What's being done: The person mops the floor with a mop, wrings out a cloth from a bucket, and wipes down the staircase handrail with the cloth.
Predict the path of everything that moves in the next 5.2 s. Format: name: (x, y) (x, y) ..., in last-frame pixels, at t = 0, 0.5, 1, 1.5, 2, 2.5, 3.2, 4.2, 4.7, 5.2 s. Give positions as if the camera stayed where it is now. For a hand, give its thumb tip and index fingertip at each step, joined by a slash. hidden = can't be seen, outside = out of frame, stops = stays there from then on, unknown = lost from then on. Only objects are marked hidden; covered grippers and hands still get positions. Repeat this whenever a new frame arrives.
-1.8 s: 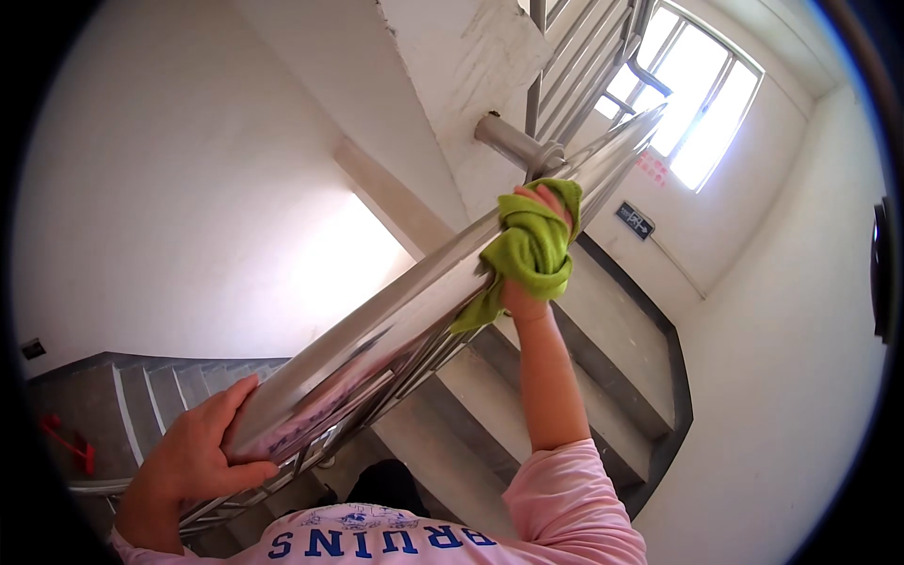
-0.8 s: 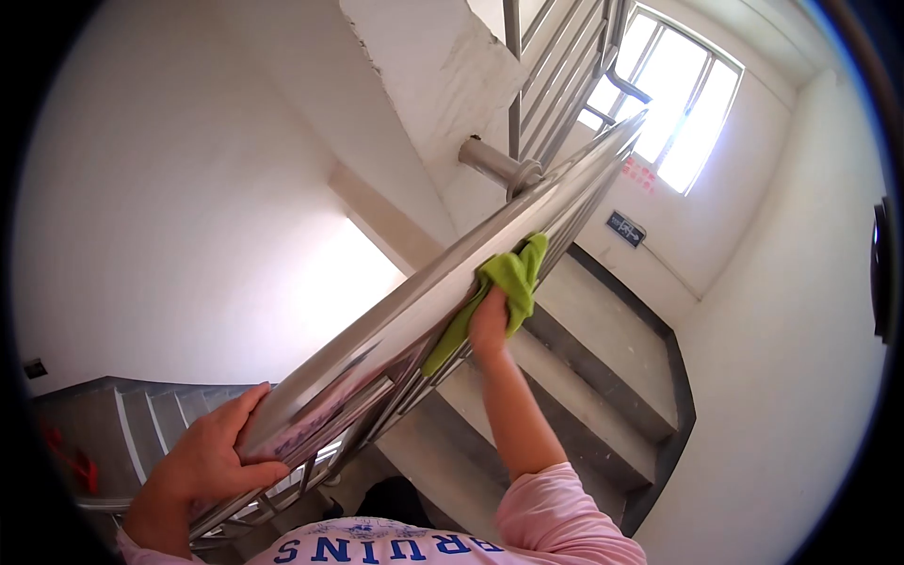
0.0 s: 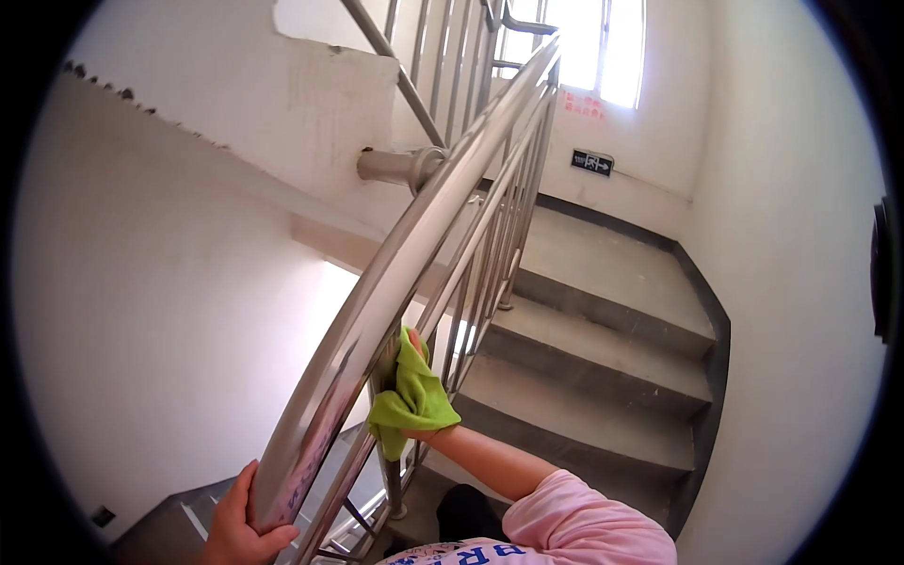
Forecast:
green cleaning cloth: (410, 398) (437, 364) (474, 293) (505, 236) (519, 182) (540, 119) (512, 122) (512, 119) (527, 176) (519, 162)
left hand: (293, 531)/(259, 466) (288, 529)/(261, 477) (351, 385)/(306, 321) (471, 243)/(403, 211) (469, 253)/(410, 222) (456, 254)/(404, 221) (455, 249)/(404, 219) (459, 242)/(403, 216) (459, 241)/(399, 220) (450, 241)/(396, 227)
right hand: (380, 400)/(403, 337) (410, 369)/(403, 330) (449, 293)/(448, 264) (486, 238)/(478, 211) (503, 173)/(507, 154) (511, 105)/(531, 80) (495, 106)/(493, 97) (529, 79)/(510, 81) (503, 149)/(518, 149) (507, 147)/(528, 136)

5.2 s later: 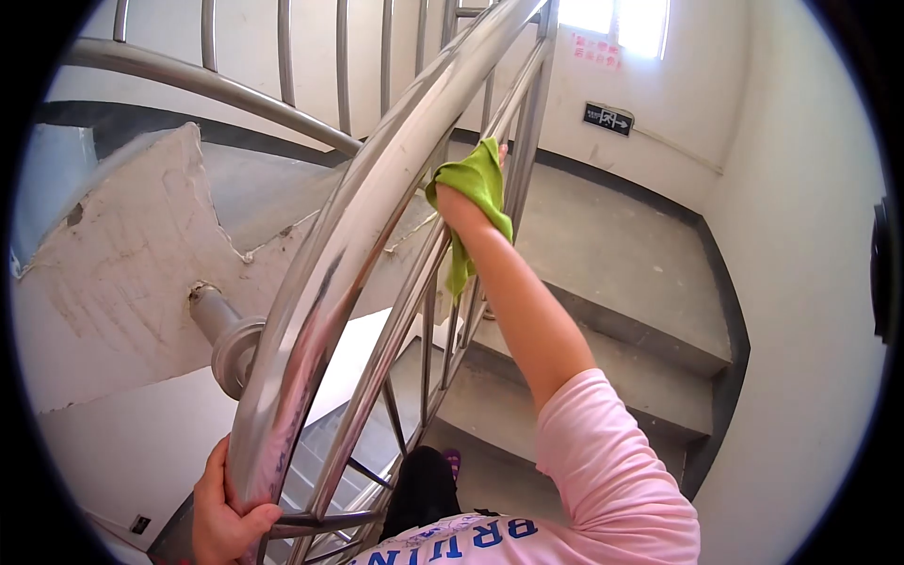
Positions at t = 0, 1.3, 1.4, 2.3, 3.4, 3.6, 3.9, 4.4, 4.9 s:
green cleaning cloth: (473, 191) (456, 218) (447, 231) (436, 269) (496, 149) (501, 140) (513, 112) (530, 89) (531, 84)
left hand: (274, 508)/(238, 438) (278, 513)/(237, 433) (284, 514)/(238, 435) (274, 508)/(233, 437) (375, 268)/(304, 181) (387, 280)/(320, 210) (370, 309)/(323, 241) (360, 286)/(312, 231) (369, 301)/(315, 236)
right hand: (453, 168)/(490, 142) (444, 176)/(472, 170) (434, 191)/(462, 177) (404, 245)/(431, 207) (473, 125)/(489, 105) (474, 121)/(485, 102) (496, 91)/(515, 75) (508, 64)/(528, 57) (512, 58)/(527, 57)

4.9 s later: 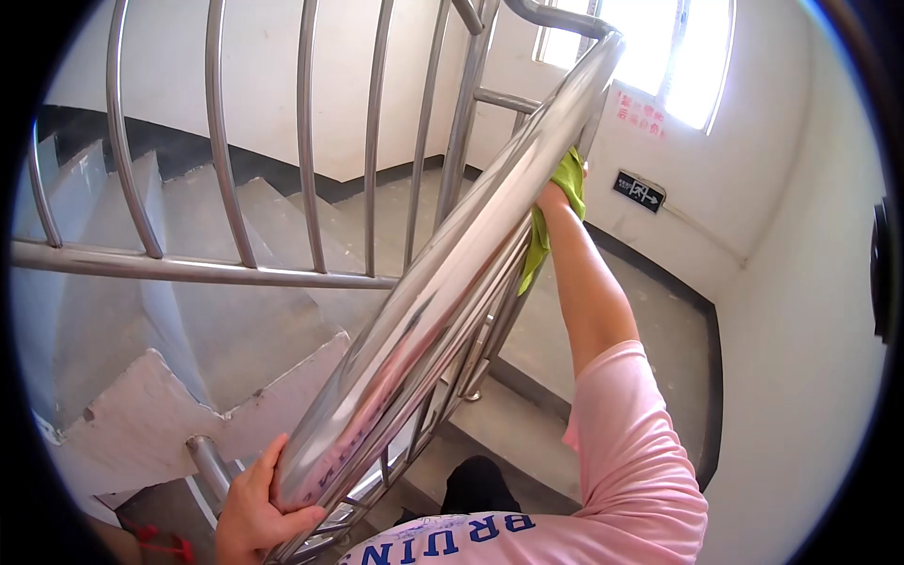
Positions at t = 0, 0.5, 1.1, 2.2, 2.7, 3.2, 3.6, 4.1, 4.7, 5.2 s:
green cleaning cloth: (562, 191) (541, 226) (576, 236) (519, 206) (414, 340) (350, 437) (403, 373) (507, 236) (514, 215) (449, 326)
right hand: (546, 154)/(566, 151) (507, 208)/(515, 199) (538, 229)/(542, 213) (503, 155)/(502, 131) (393, 319)/(377, 282) (342, 438)/(296, 405) (385, 349)/(357, 306) (487, 177)/(500, 137) (517, 131)/(511, 137) (450, 250)/(433, 248)

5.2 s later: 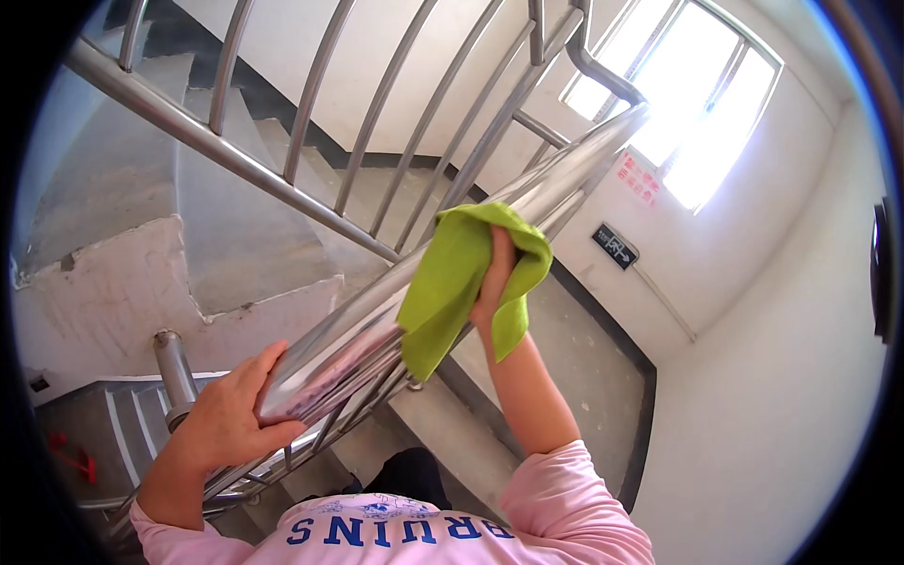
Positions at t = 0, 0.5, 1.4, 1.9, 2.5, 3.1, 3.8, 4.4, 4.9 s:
green cleaning cloth: (469, 280) (436, 314) (556, 199) (578, 167) (608, 142) (614, 132) (593, 162) (605, 140) (615, 124)
left hand: (298, 435)/(278, 343) (297, 433)/(280, 342) (298, 436)/(280, 342) (312, 425)/(273, 353) (590, 213)/(548, 151) (570, 201)/(552, 146) (562, 200)/(550, 144) stops
right hand: (491, 220)/(474, 216) (421, 294)/(442, 266) (550, 159)/(561, 135) (586, 127)/(595, 113) (617, 116)/(622, 105) (626, 99)/(631, 99) (605, 129)/(587, 128) (602, 116)/(600, 111) (604, 102)/(603, 105)

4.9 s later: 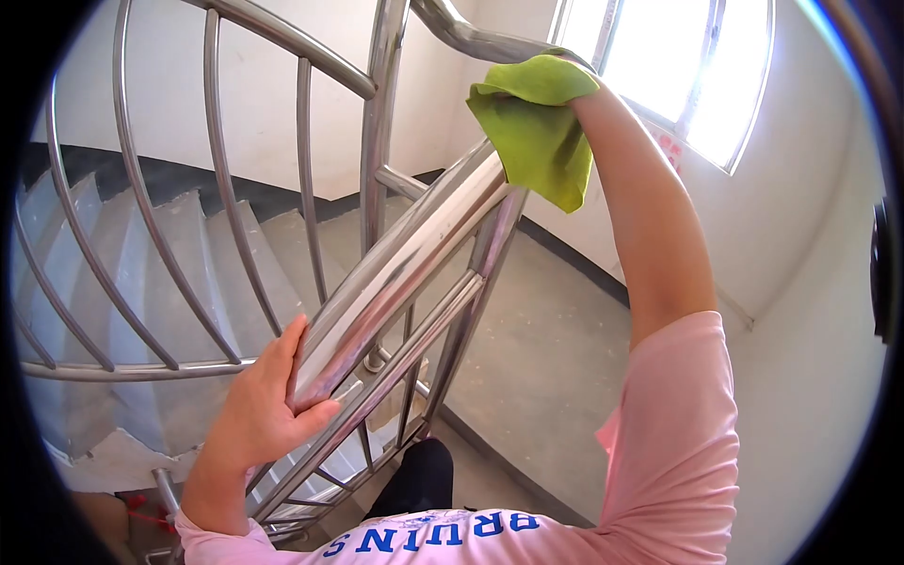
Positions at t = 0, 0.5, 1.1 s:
green cleaning cloth: (537, 124) (528, 149) (509, 225)
right hand: (501, 95)/(509, 97) (513, 108)/(522, 80) (498, 163)/(556, 134)

